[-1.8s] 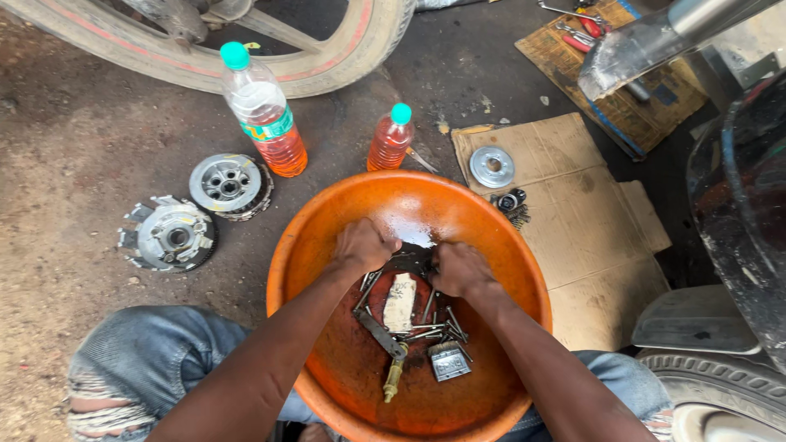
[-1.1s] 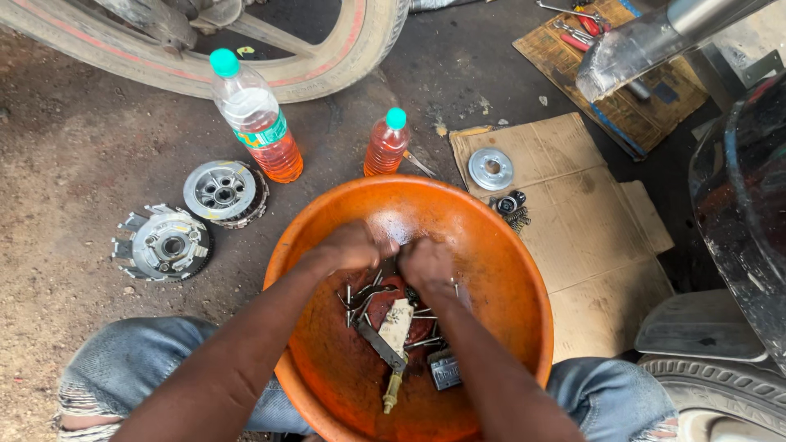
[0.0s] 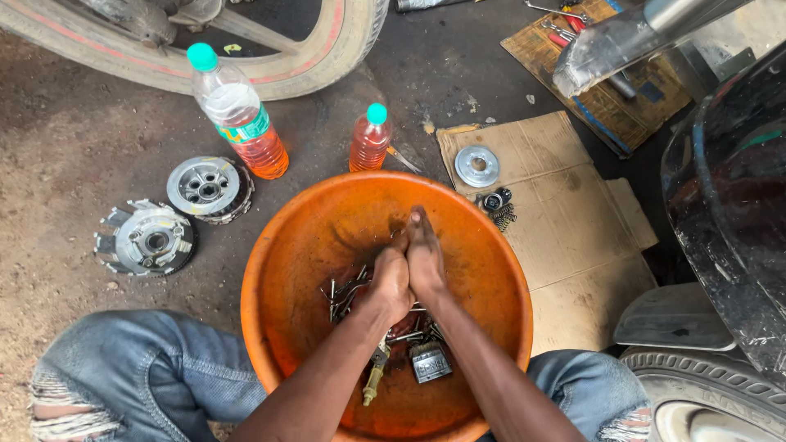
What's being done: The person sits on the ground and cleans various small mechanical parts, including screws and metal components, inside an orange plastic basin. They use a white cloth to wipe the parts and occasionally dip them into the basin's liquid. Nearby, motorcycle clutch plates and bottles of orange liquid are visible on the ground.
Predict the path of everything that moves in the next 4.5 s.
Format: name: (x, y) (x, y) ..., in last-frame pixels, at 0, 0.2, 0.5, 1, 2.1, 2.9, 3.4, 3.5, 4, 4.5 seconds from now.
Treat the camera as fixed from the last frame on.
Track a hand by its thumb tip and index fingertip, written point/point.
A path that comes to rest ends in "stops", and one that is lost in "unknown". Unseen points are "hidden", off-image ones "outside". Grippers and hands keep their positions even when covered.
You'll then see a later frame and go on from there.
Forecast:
handful of small nuts and washers: hidden hidden hidden hidden hidden (396, 253) (380, 252) (373, 249) (349, 252) (349, 258)
left hand: (404, 245)/(418, 233) (401, 236)/(415, 232) (407, 223)/(428, 231) (416, 239)/(419, 232) (393, 208)/(414, 230) (376, 233)/(400, 223) (347, 213)/(379, 228) (340, 209)/(369, 225) (351, 225)/(362, 232) (358, 219)/(350, 245)
right hand: (417, 217)/(411, 208) (416, 234)/(404, 229) (420, 254)/(396, 248) (436, 224)/(411, 217) (422, 242)/(400, 236) (435, 226)/(423, 208) (400, 298)/(363, 272) (418, 299)/(383, 282) (430, 274)/(420, 260) (412, 298)/(407, 285)

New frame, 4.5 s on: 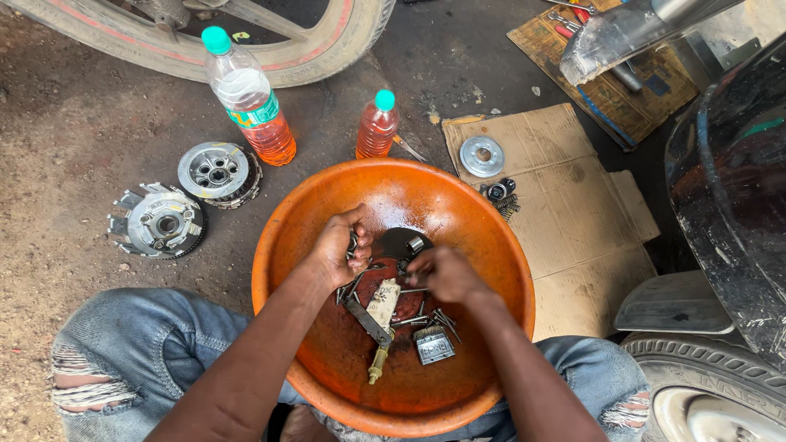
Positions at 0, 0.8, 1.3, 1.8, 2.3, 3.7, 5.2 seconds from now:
handful of small nuts and washers: (352, 243) (353, 248) (356, 250) (362, 251) (363, 254) (383, 258) (340, 255)
small white cloth: (382, 304) (382, 304) (382, 304) (382, 304) (382, 304) (382, 304) (415, 261)
left hand: (362, 205)/(353, 230) (361, 214)/(357, 234) (364, 216)/(362, 235) (373, 216)/(369, 232) (372, 218)/(371, 234) (411, 227)/(413, 242) (369, 227)/(370, 234)
right hand: (414, 284)/(409, 271) (429, 260)/(422, 256) (415, 252)/(418, 250) (425, 266)/(415, 247) (431, 261)/(424, 255) (420, 234)/(414, 213) (424, 259)/(422, 246)

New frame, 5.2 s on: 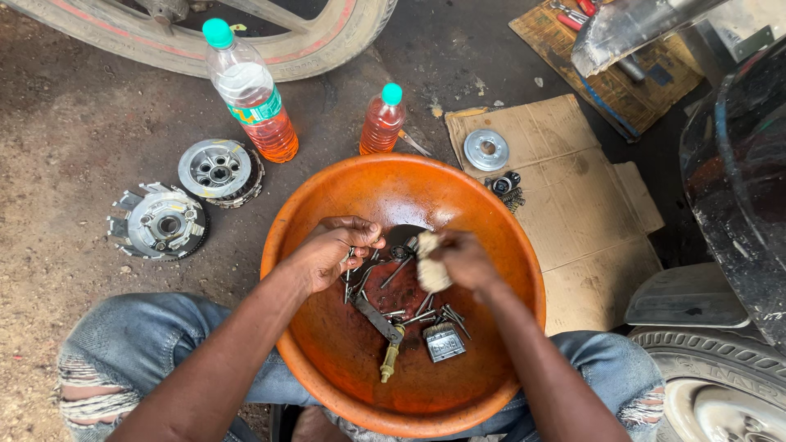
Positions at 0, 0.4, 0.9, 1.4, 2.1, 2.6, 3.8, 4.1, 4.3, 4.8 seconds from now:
small white cloth: (431, 262) (427, 241) (434, 236) (440, 227) stops
flat metal scraper blade: (377, 319) (377, 319) (377, 319) (404, 274) (400, 253) (406, 261) (460, 273) (432, 252) (434, 243) (440, 262)
right hand: (431, 257)/(429, 244) (428, 256)/(427, 226) (437, 255)/(444, 238) (410, 290)/(418, 285) (412, 251)/(421, 255) (405, 266)/(410, 252) (433, 235)/(431, 246) (432, 257)/(428, 248) (447, 259)/(424, 239) (446, 269)/(430, 235)

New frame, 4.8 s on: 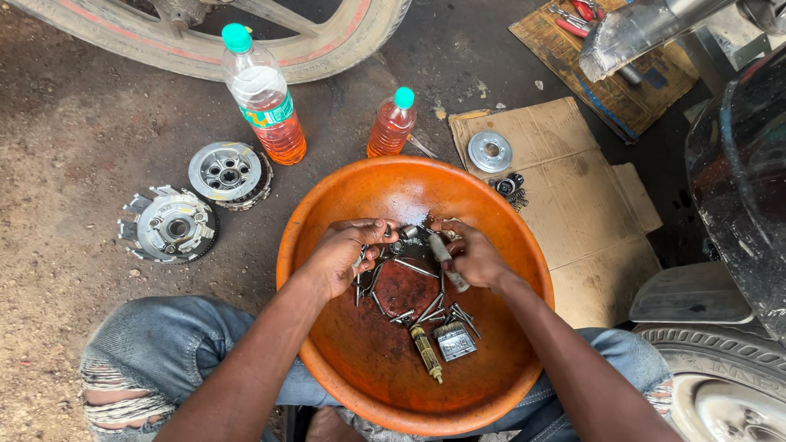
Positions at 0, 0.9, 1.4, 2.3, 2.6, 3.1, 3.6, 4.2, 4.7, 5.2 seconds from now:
handful of small nuts and washers: (361, 255) (374, 270) (381, 263) (383, 243) stops
flat metal scraper blade: (447, 262) (443, 216) (441, 210) (448, 211) (449, 210) (444, 213) (445, 213) (446, 217) (441, 221) (441, 221)
left hand: (384, 223)/(395, 228) (402, 232)/(411, 238) (399, 225)/(405, 232) (409, 247)/(414, 234) (412, 246)/(415, 235) (410, 244)/(414, 231) (410, 247)/(415, 235) (410, 246)/(416, 238) stops
right hand: (453, 268)/(437, 234) (423, 228)/(417, 229) (420, 220)/(424, 232) (423, 221)/(425, 232) (429, 226)/(428, 230) (422, 223)/(423, 230) (425, 224)/(426, 233) (423, 231)/(419, 229) (422, 238)/(416, 233) (421, 239)/(416, 235)

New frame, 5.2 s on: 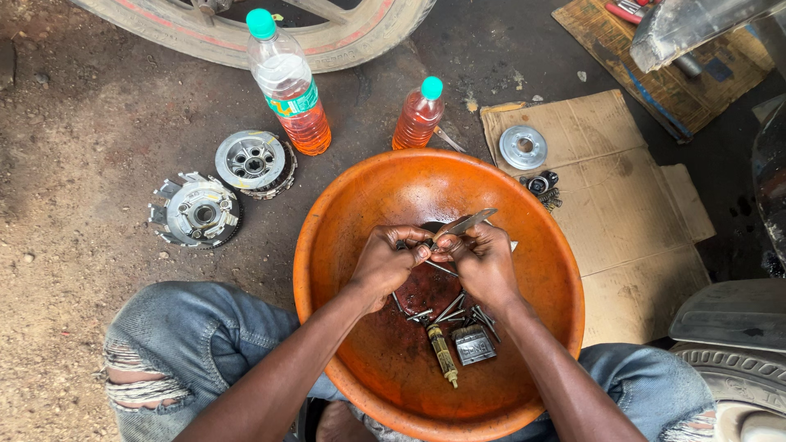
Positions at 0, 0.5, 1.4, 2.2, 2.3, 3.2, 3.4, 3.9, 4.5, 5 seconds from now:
handful of small nuts and washers: (403, 246) (401, 247) (406, 272) (408, 274) (407, 275) (410, 274) (410, 277) (409, 276) (407, 273) (406, 248)
left hand: (430, 251)/(436, 244) (429, 252)/(435, 241) (423, 240)/(429, 230) (421, 248)/(427, 232) (420, 253)/(426, 231) (424, 242)/(431, 231) (426, 245)/(432, 233) (425, 239)/(432, 235) (426, 236)/(438, 229) (434, 252)/(441, 242)
right hand: (445, 241)/(439, 237) (445, 225)/(444, 235) (446, 222)/(445, 230) (441, 225)/(438, 233) (438, 231)/(440, 244) (444, 224)/(442, 228) (440, 224)/(440, 235) (443, 231)/(440, 233) (453, 222)/(449, 228) (446, 223)/(446, 233)

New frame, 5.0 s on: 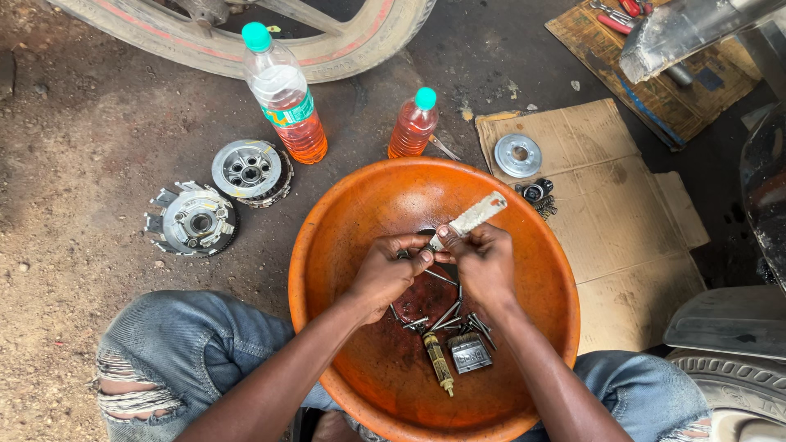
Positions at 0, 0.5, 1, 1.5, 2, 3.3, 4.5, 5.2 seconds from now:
handful of small nuts and washers: (404, 254) (405, 279) (402, 282) (402, 281) (399, 273) (400, 278) (401, 252) (402, 253)
flat metal scraper blade: (469, 220) (471, 226) (468, 230) (465, 232) (473, 229) (468, 233) (465, 232) (466, 239)
left hand: (431, 259)/(439, 249) (425, 248)/(436, 239) (422, 248)/(430, 237) (421, 252)/(427, 238) (419, 239)/(427, 247) (421, 247)/(428, 245) (428, 253)/(436, 247) (430, 256)/(438, 248)

